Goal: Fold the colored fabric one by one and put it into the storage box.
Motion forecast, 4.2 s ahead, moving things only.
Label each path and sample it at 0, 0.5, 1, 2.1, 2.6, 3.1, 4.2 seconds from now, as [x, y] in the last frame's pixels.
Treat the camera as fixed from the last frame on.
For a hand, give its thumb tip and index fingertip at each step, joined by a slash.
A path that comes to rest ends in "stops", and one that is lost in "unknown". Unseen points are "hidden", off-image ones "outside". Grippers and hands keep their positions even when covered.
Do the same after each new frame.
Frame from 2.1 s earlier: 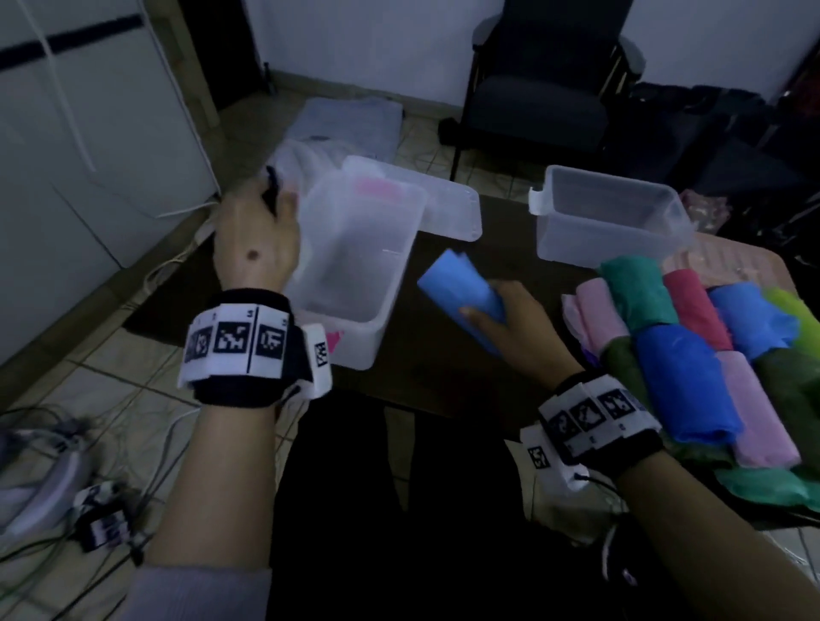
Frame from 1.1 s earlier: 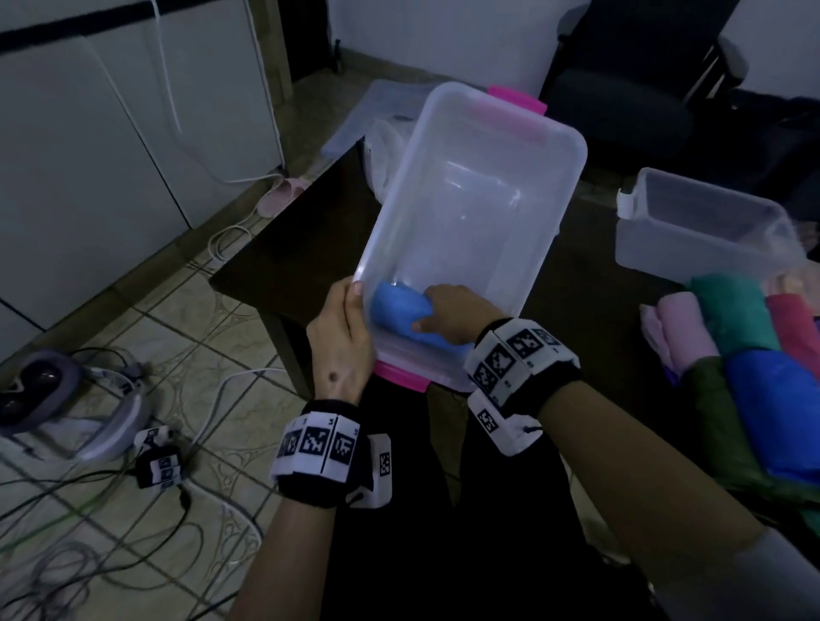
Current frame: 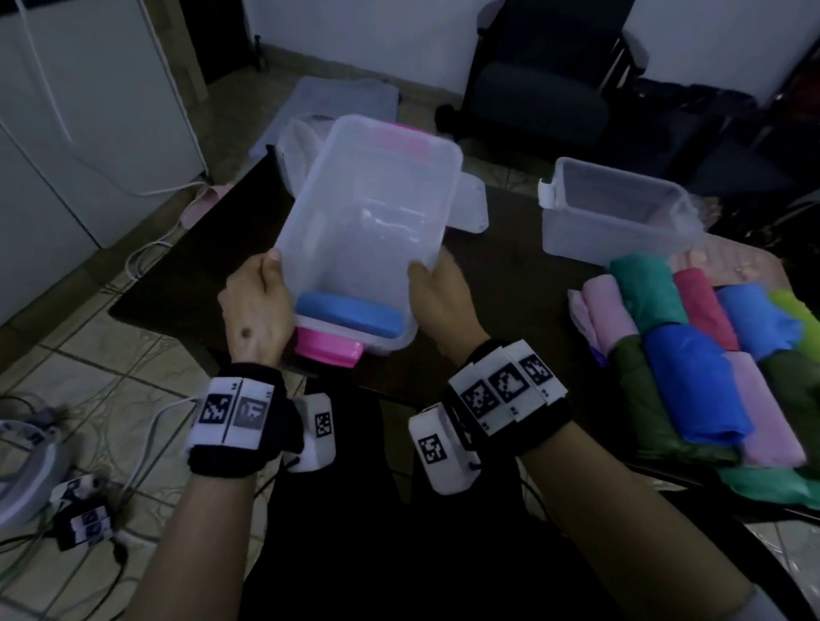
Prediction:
clear storage box with pink latches: [369, 234] [362, 248] stops
dark blue fabric roll: [696, 384] [696, 384] [696, 384] [575, 297] [510, 314] [491, 309] [508, 340]
left hand: [267, 245]/[278, 259] [277, 233]/[270, 239] [515, 328]/[497, 303] [519, 381]/[493, 338] [500, 389]/[456, 327] [481, 399]/[445, 321] [492, 327]/[462, 311]
right hand: [412, 264]/[415, 240] [412, 256]/[402, 270] [587, 315]/[616, 290] [556, 324]/[590, 280] [529, 337]/[483, 305] [477, 342]/[490, 283] [504, 397]/[497, 356]

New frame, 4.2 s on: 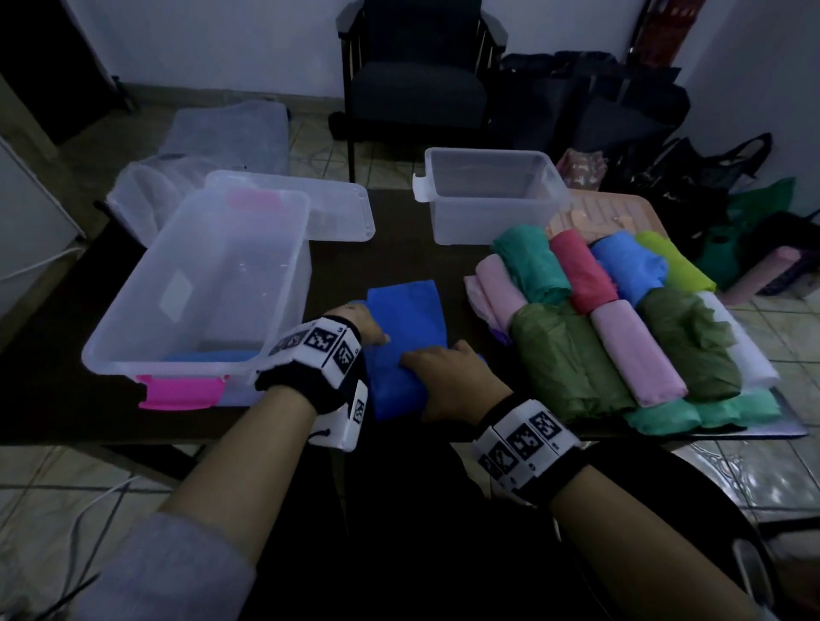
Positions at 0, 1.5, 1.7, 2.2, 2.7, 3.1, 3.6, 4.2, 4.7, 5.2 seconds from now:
left hand: [387, 337]/[359, 326] [409, 340]/[416, 314] [405, 335]/[420, 299] [394, 344]/[398, 340] [404, 396]/[409, 350] [408, 370]/[401, 327] [409, 368]/[406, 334] [402, 377]/[405, 339] [396, 374]/[401, 329] [394, 367]/[408, 326]
right hand: [409, 406]/[398, 365] [424, 417]/[402, 369] [420, 419]/[410, 363] [419, 404]/[414, 336] [422, 392]/[418, 341] [427, 382]/[418, 342] [424, 364]/[418, 328] [414, 388]/[414, 344] [404, 390]/[402, 337] [402, 375]/[402, 335]

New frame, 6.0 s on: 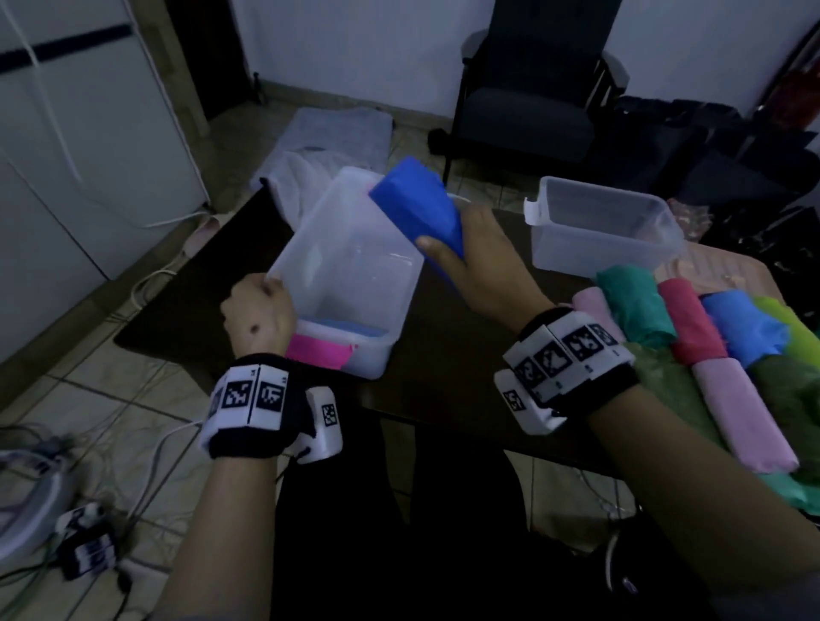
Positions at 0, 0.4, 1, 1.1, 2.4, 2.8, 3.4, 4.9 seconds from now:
clear storage box with pink latches: [348, 275] [357, 260] [373, 259] [374, 259] [359, 269] stops
dark blue fabric roll: [418, 209] [319, 266] [337, 302] [339, 302] [375, 304] stops
olive green fabric roll: [656, 378] [656, 378] [656, 378] [656, 378] [656, 378] [636, 365] [577, 375] [510, 348]
left hand: [268, 276]/[266, 283] [251, 306]/[263, 305] [257, 311]/[267, 303] [259, 309]/[269, 302] [344, 247]/[298, 202] [540, 399]/[508, 351] [524, 415]/[512, 369] [482, 270]/[471, 288]
right hand: [415, 237]/[437, 207] [330, 282]/[357, 253] [344, 299]/[359, 282] [343, 297]/[354, 273] [457, 287]/[458, 268] [601, 379]/[631, 385] [568, 374]/[602, 360] [518, 423]/[496, 374]

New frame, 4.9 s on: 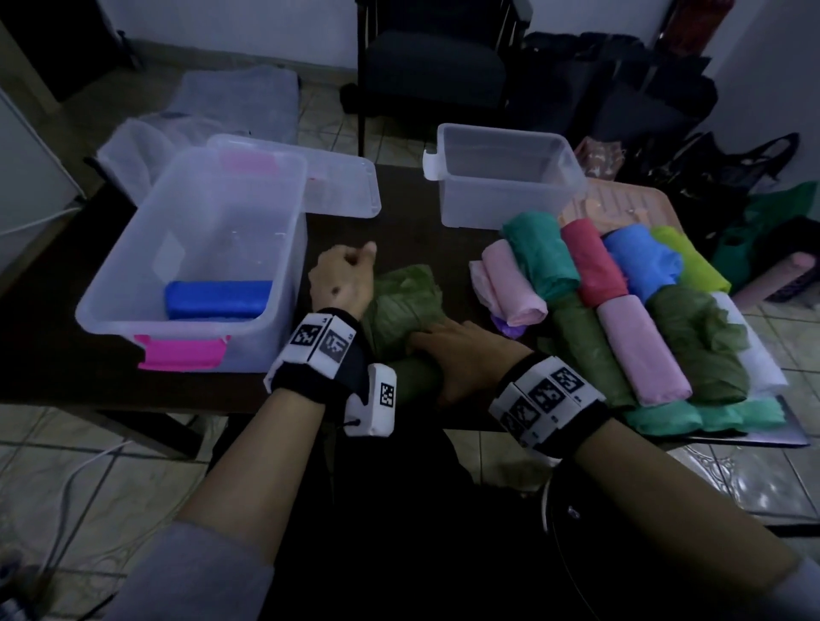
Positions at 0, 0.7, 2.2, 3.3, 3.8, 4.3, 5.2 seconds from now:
olive green fabric roll: [405, 323] [420, 320] [410, 311] [399, 330] [406, 322] [398, 331] [364, 297]
left hand: [369, 239]/[364, 260] [407, 328]/[396, 294] [405, 359]/[404, 327] [382, 375]/[397, 333] [390, 358]/[397, 311] [382, 356]/[396, 317] [118, 186]/[95, 178]
right hand: [428, 399]/[403, 349] [432, 393]/[411, 340] [414, 369]/[412, 330] [395, 360]/[408, 316] [400, 369]/[407, 309] [402, 378]/[412, 301] [368, 322]/[391, 284]

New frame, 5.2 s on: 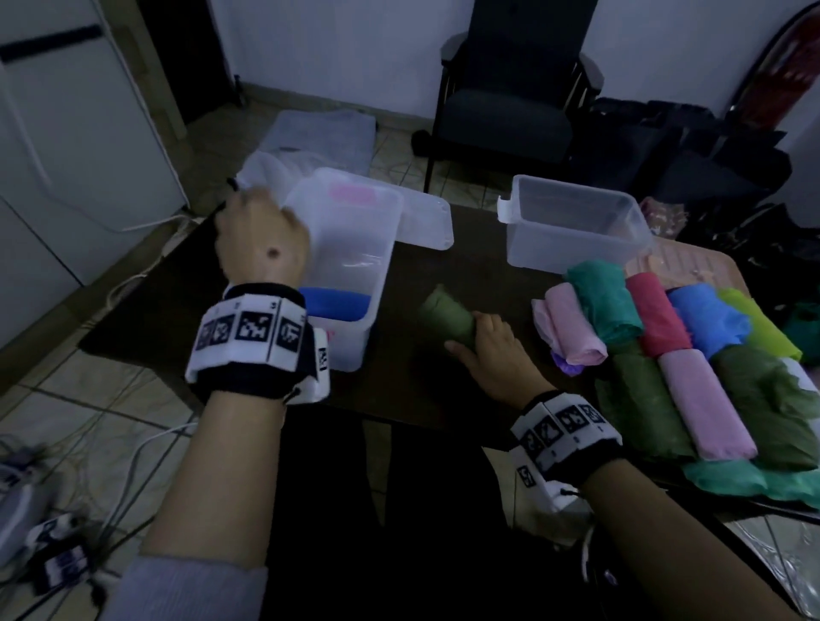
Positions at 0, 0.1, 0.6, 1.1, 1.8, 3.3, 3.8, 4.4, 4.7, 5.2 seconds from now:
clear storage box with pink latches: [336, 266] [326, 269] [306, 267] [336, 256] [337, 258] [329, 269] stops
olive green fabric roll: [448, 316] [438, 287] [299, 199] [322, 259] [315, 262] [341, 281] stops
teal fabric roll: [605, 301] [605, 301] [605, 301] [605, 301] [605, 301] [605, 301] [596, 284] [486, 323] [496, 326] [499, 326]
left hand: [281, 204]/[261, 196] [256, 240]/[223, 253] [222, 290]/[233, 303] [230, 305]/[241, 303] [231, 298]/[242, 296] [462, 295]/[471, 268] [487, 407]/[459, 361] [484, 404]/[457, 360] [479, 326]/[440, 325] [490, 322]/[468, 322]
right hand: [444, 339]/[465, 309] [434, 309]/[455, 283] [305, 231]/[329, 188] [325, 276]/[348, 254] [318, 256]/[312, 217] [527, 279]/[535, 272] [588, 293]/[621, 296] [489, 330]/[511, 330] [494, 317]/[521, 327] [526, 331]/[502, 306]

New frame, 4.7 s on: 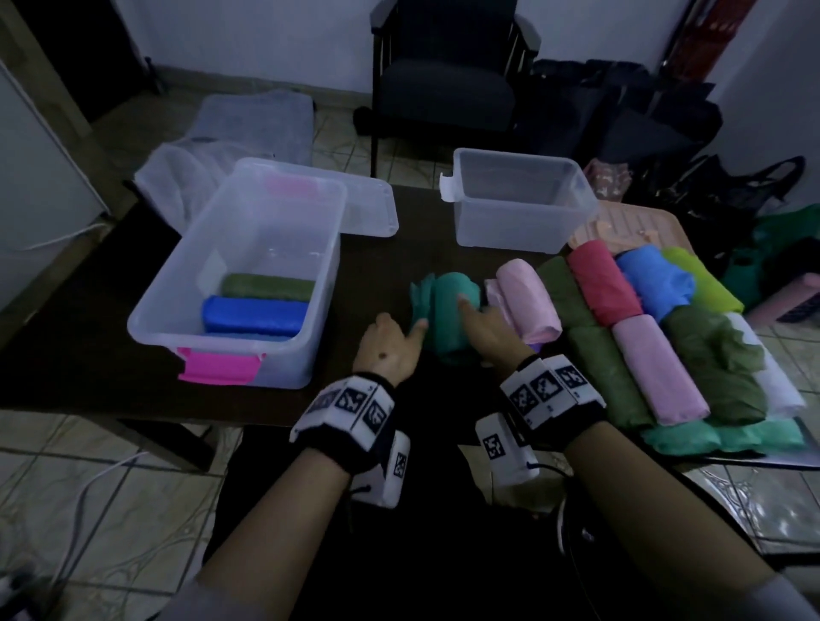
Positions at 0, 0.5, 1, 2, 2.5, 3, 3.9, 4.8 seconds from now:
teal fabric roll: [447, 314] [450, 314] [430, 319] [443, 342] [434, 349] [431, 350] [439, 334] [446, 339]
left hand: [427, 318]/[389, 320] [441, 311]/[419, 312] [428, 284]/[378, 295] [449, 312]/[445, 289] [441, 336]/[445, 305] [438, 338]/[445, 300] [427, 400]/[430, 347] [429, 391]/[429, 338]
right hand: [444, 305]/[475, 311] [477, 317]/[451, 293] [474, 359]/[445, 325] [459, 414]/[437, 365] [434, 421]/[418, 383] [430, 421]/[418, 378] [438, 409]/[456, 319] [448, 368]/[445, 342]

